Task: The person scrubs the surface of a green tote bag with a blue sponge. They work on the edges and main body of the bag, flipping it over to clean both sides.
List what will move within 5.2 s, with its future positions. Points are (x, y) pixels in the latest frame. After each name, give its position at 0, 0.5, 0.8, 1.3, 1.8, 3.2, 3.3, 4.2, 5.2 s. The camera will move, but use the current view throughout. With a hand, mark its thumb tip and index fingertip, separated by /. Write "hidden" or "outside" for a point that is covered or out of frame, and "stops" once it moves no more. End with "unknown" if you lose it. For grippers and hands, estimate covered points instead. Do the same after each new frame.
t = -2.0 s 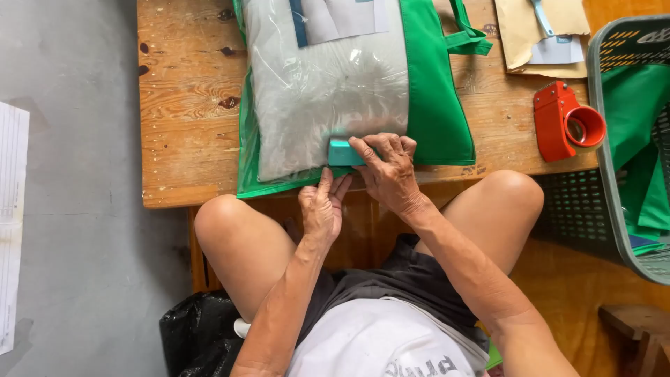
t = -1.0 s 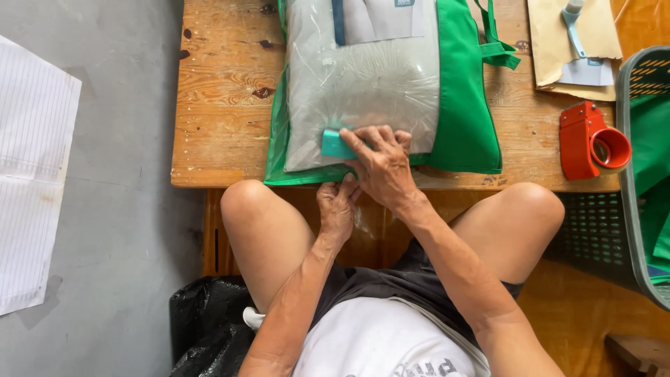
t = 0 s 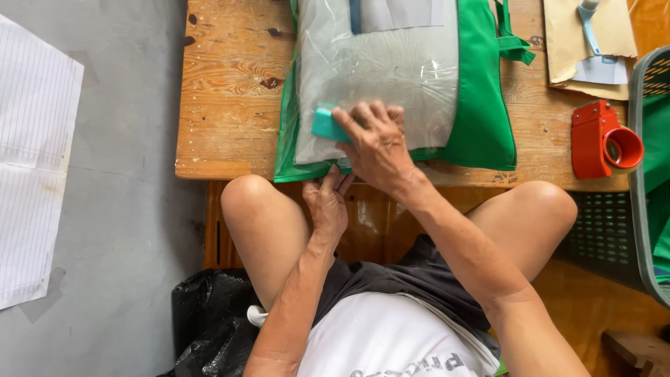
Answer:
teal scrub brush: (335, 126) (333, 91) (308, 144) (349, 113) (312, 113) (328, 195) (358, 146) (361, 141) (440, 154)
left hand: (335, 159)/(327, 156) (281, 165)/(284, 157) (294, 167)/(295, 162) (284, 155)/(304, 165) (315, 153)/(320, 157) (264, 192)/(319, 164) (264, 191)/(326, 158) (345, 181)/(351, 167) (329, 178)/(338, 164)
right hand: (338, 146)/(333, 114) (328, 109)/(333, 78) (311, 159)/(309, 132) (348, 131)/(353, 97) (315, 136)/(324, 110) (332, 213)/(325, 173) (357, 165)/(367, 123) (362, 156)/(362, 129) (421, 159)/(454, 147)

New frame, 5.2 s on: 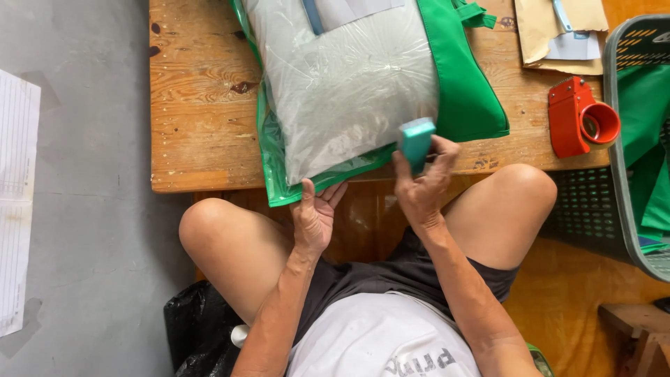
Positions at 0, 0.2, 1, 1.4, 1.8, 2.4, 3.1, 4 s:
green tote bag with a white pillow inside: (356, 58) (353, 57) (349, 55) (341, 55) (341, 65) (346, 65) (344, 63) (336, 60)
teal scrub brush: (416, 145) (338, 151) (334, 66) (351, 92) (372, 122) outside (295, 128) outside
left hand: (307, 179)/(315, 164) (327, 174)/(334, 177) (323, 178)/(326, 187) (302, 178)/(309, 178) (327, 167)/(303, 148) (330, 180)/(338, 178) (331, 180)/(333, 175) (336, 178)/(334, 202)
right hand: (398, 152)/(428, 137) (338, 164)/(347, 138) (349, 81)/(347, 44) unknown

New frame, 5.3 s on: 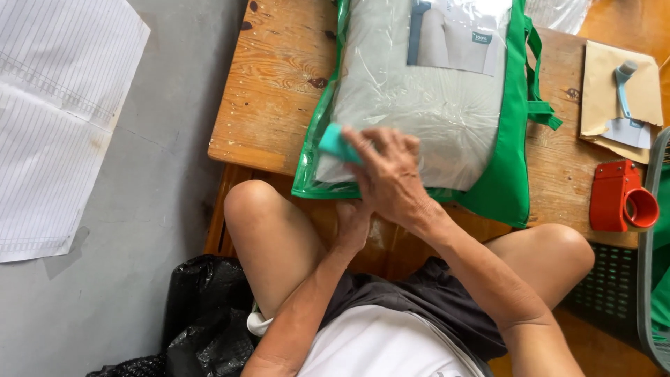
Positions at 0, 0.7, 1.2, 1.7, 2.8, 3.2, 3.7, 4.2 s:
green tote bag with a white pillow inside: (429, 86) (434, 89) (431, 93) (435, 89) (470, 92) (509, 89) (502, 88) (516, 91)
teal scrub brush: (342, 146) (399, 167) (444, 181) (435, 199) hidden hidden (515, 189) (519, 144)
left hand: (368, 198)/(379, 202) (338, 181)/(385, 180) (398, 182)/(417, 186) (386, 175)/(399, 196) (529, 205)/(525, 216) (495, 203)/(485, 195) (369, 144)/(360, 148) (401, 122)/(416, 126)
right hand: (347, 167)/(346, 131) (395, 187)/(405, 161) (435, 196)/(455, 173) (423, 213)/(444, 194) (469, 198)/(465, 188) (483, 190)/(482, 184) (502, 205)/(532, 172) (504, 156)/(532, 132)

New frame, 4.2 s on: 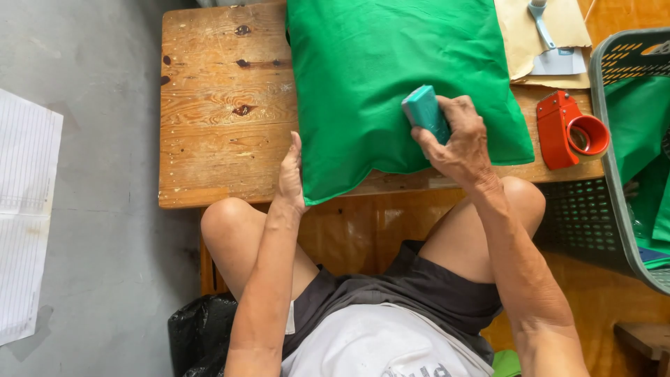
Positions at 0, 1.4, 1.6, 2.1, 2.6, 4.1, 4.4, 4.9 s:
green tote bag with a white pillow inside: (398, 68) (395, 72) (387, 75) stops
teal scrub brush: (426, 115) (449, 92) (445, 91) (328, 182) (344, 120) (340, 136) (325, 148) (400, 115)
left hand: (300, 130)/(324, 128) (310, 162)/(308, 171) (312, 170)/(310, 181) (312, 199)/(312, 202) (310, 200)/(309, 203) (315, 199)/(311, 200) (323, 192)/(315, 190) (338, 188)/(333, 179)
right hand: (417, 130)/(433, 100) (438, 101)/(468, 70) (432, 102)/(465, 68) (332, 201)/(334, 166) (344, 139)/(341, 108) (345, 151)/(326, 131) (333, 158)/(320, 133) (388, 133)/(401, 99)

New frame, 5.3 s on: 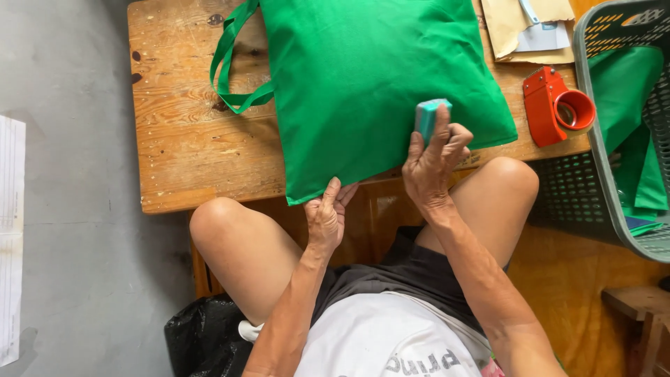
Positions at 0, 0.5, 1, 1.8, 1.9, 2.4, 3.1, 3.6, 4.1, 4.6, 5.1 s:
green tote bag with a white pillow inside: (375, 63) (373, 67) (360, 59) (360, 64) (358, 67) (355, 65) (355, 62) stops
teal scrub brush: (430, 123) (434, 113) (395, 95) (444, 81) (412, 95) (384, 131) (388, 135) (412, 133) (357, 114) (453, 94) (442, 87)
left hand: (336, 175)/(336, 165) (344, 177)/(347, 168) (333, 166)/(322, 153) (347, 167)/(347, 156) (345, 165)/(344, 153) (352, 166)/(351, 155) (371, 160)/(372, 155) (382, 152)/(383, 141) (383, 151)/(381, 140) (384, 153)/(375, 138) (425, 141)/(431, 129)
right hand: (414, 136)/(433, 108) (418, 128)/(435, 100) (382, 106)/(404, 72) (424, 88)/(458, 61) (394, 110)/(418, 79) (371, 146)/(385, 116) (382, 154)/(387, 129) (406, 145)/(418, 120) (357, 134)/(355, 106) (448, 99)/(466, 75) (436, 100)/(460, 66)

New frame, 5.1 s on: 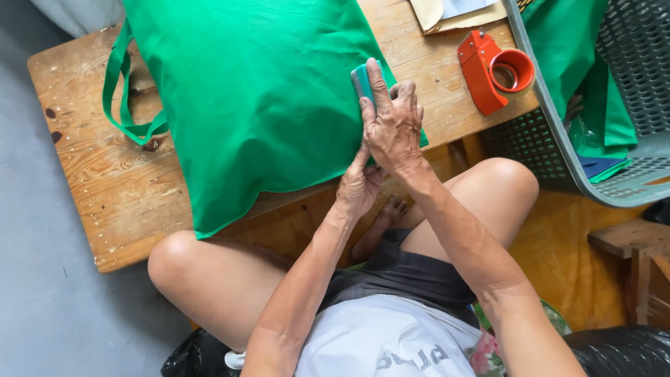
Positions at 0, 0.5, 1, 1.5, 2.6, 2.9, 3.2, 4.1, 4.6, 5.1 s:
teal scrub brush: (366, 84) (432, 97) (453, 111) (384, 62) (409, 157) (415, 161) (397, 117) (349, 159) (309, 89) (292, 176)
left hand: (365, 142)/(372, 126) (363, 142)/(381, 130) (369, 135)/(398, 124) (356, 149)/(377, 139) (359, 139)/(383, 124) (350, 139)/(375, 126) (338, 143)/(358, 128) (294, 163)/(319, 139) (292, 171)/(313, 156) (271, 189)/(276, 177)
right hand: (365, 97)/(378, 59) (419, 111)/(442, 74) (441, 122)/(464, 90) (383, 85)/(405, 42) (421, 166)/(402, 141) (422, 167)/(405, 140) (397, 138)/(408, 112) (351, 170)/(346, 147) (314, 116)/(313, 73) (297, 188)/(288, 162)

